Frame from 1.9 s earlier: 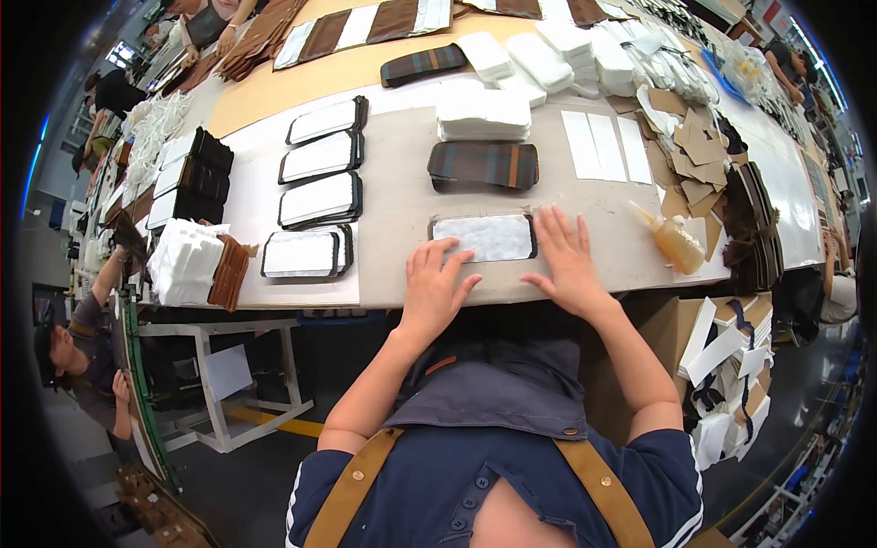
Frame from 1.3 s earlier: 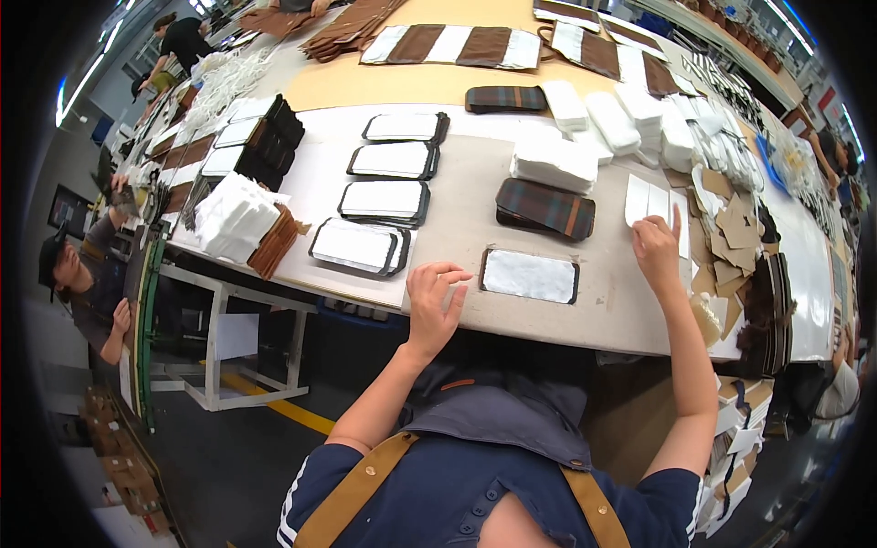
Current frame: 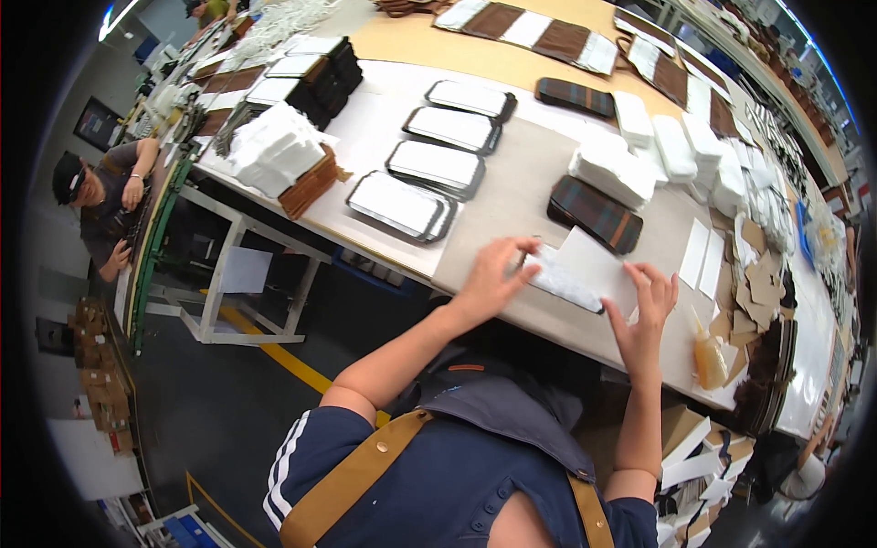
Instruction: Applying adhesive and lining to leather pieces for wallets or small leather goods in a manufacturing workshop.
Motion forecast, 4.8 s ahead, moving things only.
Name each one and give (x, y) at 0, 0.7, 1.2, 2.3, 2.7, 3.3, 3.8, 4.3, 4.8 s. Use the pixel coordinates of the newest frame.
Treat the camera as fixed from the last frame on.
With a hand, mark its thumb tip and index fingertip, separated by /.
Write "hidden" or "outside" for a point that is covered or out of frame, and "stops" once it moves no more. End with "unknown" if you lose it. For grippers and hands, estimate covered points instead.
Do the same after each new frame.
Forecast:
plaid leather piece with white lining: (559, 279) (559, 279) (559, 279) (559, 279) (559, 279) (559, 279) (566, 277) (479, 106) (479, 97)
white card strip: (598, 270) (566, 272) (565, 272) (566, 277) (566, 276) (566, 276) (567, 275) (481, 106) (478, 94)
left hand: (539, 269)/(536, 244) (502, 261)/(518, 255) (503, 261)/(517, 252) (519, 270)/(524, 255) (513, 266)/(520, 251) (538, 308)/(538, 259) (525, 266)/(515, 230) (442, 80)/(443, 81) (431, 86)/(413, 73)
right hand: (607, 300)/(629, 264) (580, 300)/(592, 266) (579, 300)/(589, 266) (601, 292)/(606, 257) (605, 300)/(624, 267) (574, 317)/(603, 281) (615, 291)/(624, 292) (609, 253)/(617, 233) (615, 249)/(616, 236)

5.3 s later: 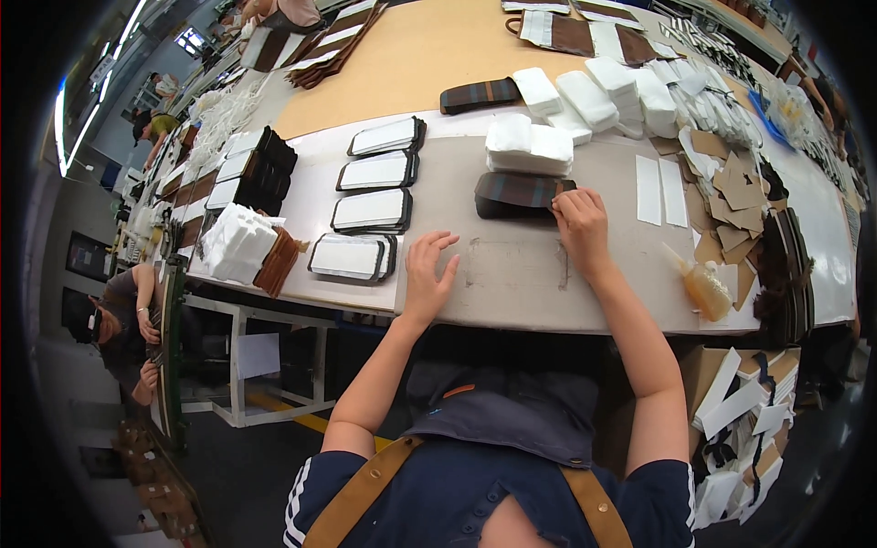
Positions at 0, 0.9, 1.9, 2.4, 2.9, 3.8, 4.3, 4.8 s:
plaid leather piece: (525, 193) (514, 259) (509, 261) (515, 265) stops
amber glue squeeze bottle: (704, 289) (704, 289) (712, 300) (624, 282) (618, 280) (584, 284) (528, 280) (535, 220)
left hand: (456, 258)/(454, 238) (471, 266)/(472, 257) (546, 277)/(558, 262) (465, 179)/(471, 195) (456, 184)/(454, 202) (450, 179)/(456, 192) stops
right hand: (553, 206)/(558, 207) (556, 280)/(548, 272) (724, 318)/(737, 299) (632, 291)/(664, 271) (623, 284)/(657, 270) (581, 293)/(625, 271) (517, 298)/(563, 262) (554, 219)/(570, 175)

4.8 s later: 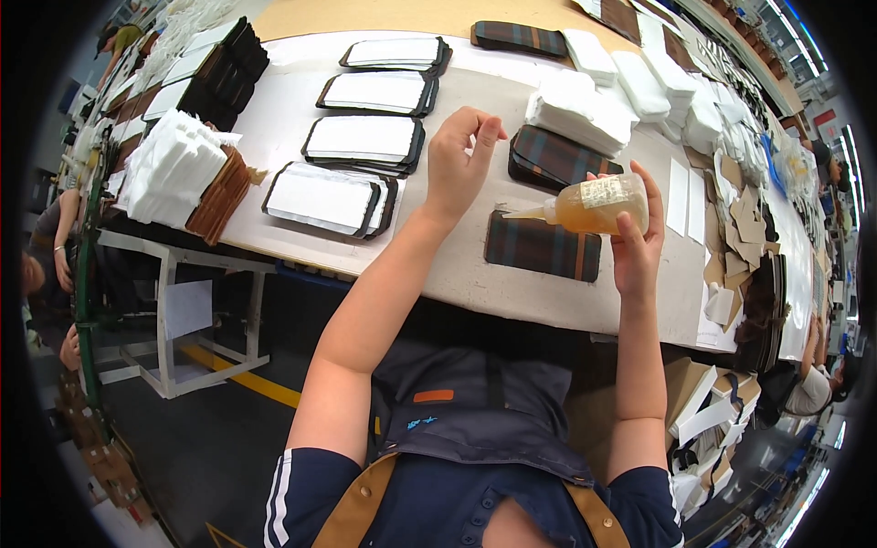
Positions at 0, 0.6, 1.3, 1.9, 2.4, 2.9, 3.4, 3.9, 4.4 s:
amber glue squeeze bottle: (599, 205) (585, 217) (677, 239) (672, 256) (657, 326) (630, 341) (562, 327) (708, 309) (706, 311)
right hand: (624, 211)/(634, 163) (605, 220)/(610, 168) (704, 243)/(700, 212) (699, 260)/(693, 224) (674, 343)/(686, 319) (627, 357)/(669, 340) (539, 350)/(607, 326) (724, 334)/(726, 323) (586, 126)/(601, 97)

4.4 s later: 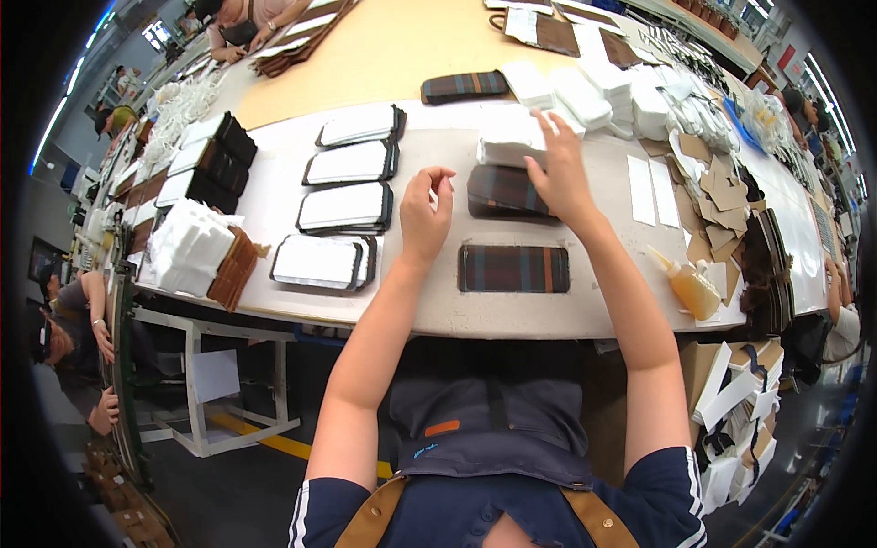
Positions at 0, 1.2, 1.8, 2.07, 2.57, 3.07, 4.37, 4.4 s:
thin white lining sheet: (511, 133) (505, 128) (525, 130) (520, 125) (515, 120) (592, 156) (515, 270) (514, 270)
left hand: (446, 179)/(450, 177) (446, 182)/(451, 178) (449, 181)/(454, 177) (447, 179)/(452, 174) (478, 150)/(486, 126) (566, 138)/(558, 141) (464, 276)/(462, 274) (463, 276)/(460, 275)
right hand: (529, 150)/(535, 120) (516, 133)/(518, 123) (582, 117)/(593, 94) (503, 129)/(504, 117) (534, 104)/(534, 105) (604, 145)/(613, 141) (551, 274)/(563, 281) (551, 274)/(566, 281)

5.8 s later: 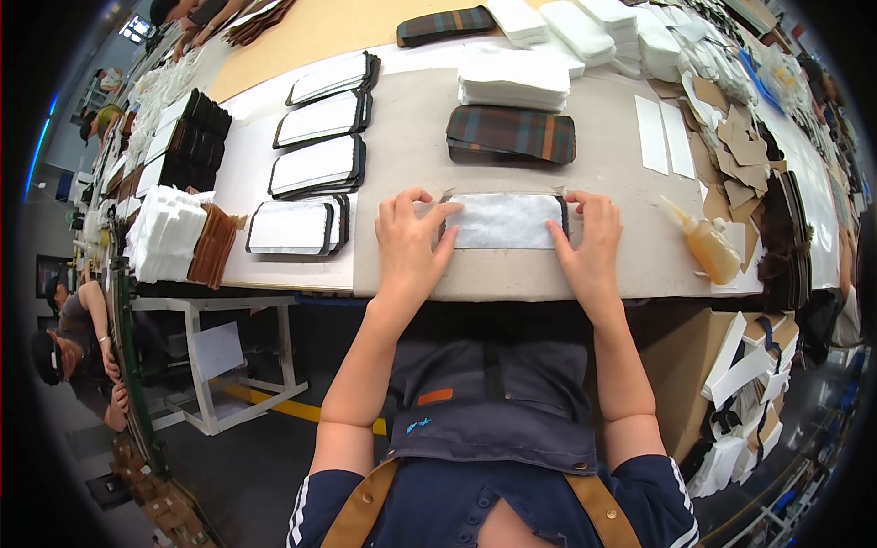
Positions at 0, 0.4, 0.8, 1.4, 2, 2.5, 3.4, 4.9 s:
white card strip: (652, 134) (652, 134) (652, 134) (654, 129) (480, 200) (538, 175) (502, 217) (503, 221)
left hand: (450, 230)/(456, 207) (447, 232)/(450, 210) (466, 243)/(462, 208) (442, 235)/(433, 208) (454, 206)/(449, 187) (461, 242)/(453, 209) (437, 238)/(436, 222) unknown
right hand: (553, 221)/(567, 206) (554, 222)/(567, 196) (525, 263)/(545, 201) (663, 161)/(660, 164) (563, 213)/(592, 158) (563, 221)/(581, 165) (537, 238)/(536, 195) (555, 220)/(538, 181)

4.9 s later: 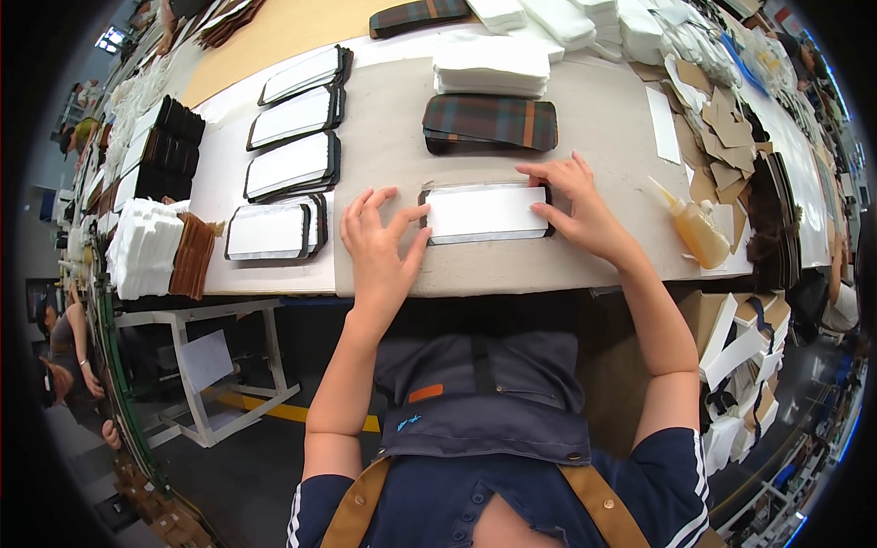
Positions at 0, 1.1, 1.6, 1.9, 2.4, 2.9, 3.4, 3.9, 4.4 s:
plaid leather piece: (485, 215) (485, 215) (488, 216) (464, 198) (294, 70) stops
amber glue squeeze bottle: (699, 232) (699, 232) (699, 232) (699, 232) (699, 232) (699, 232) (699, 232) (699, 232) (725, 236)
thin white lining sheet: (485, 219) (485, 219) (488, 219) (464, 199) (294, 70) stops
white card strip: (485, 211) (486, 211) (488, 213) (465, 196) (294, 68) stops
plaid leather piece: (489, 122) (489, 122) (489, 122) (489, 122) (489, 122) (488, 119) (487, 214) (497, 214) (479, 214)
right hand: (539, 208)/(519, 169) (503, 279)/(514, 203) (552, 190)/(558, 182) (554, 195)/(563, 177) (530, 157)/(524, 118) (534, 146)/(529, 130) (537, 237)/(524, 222) (723, 242)/(746, 231) (743, 257)/(740, 236)

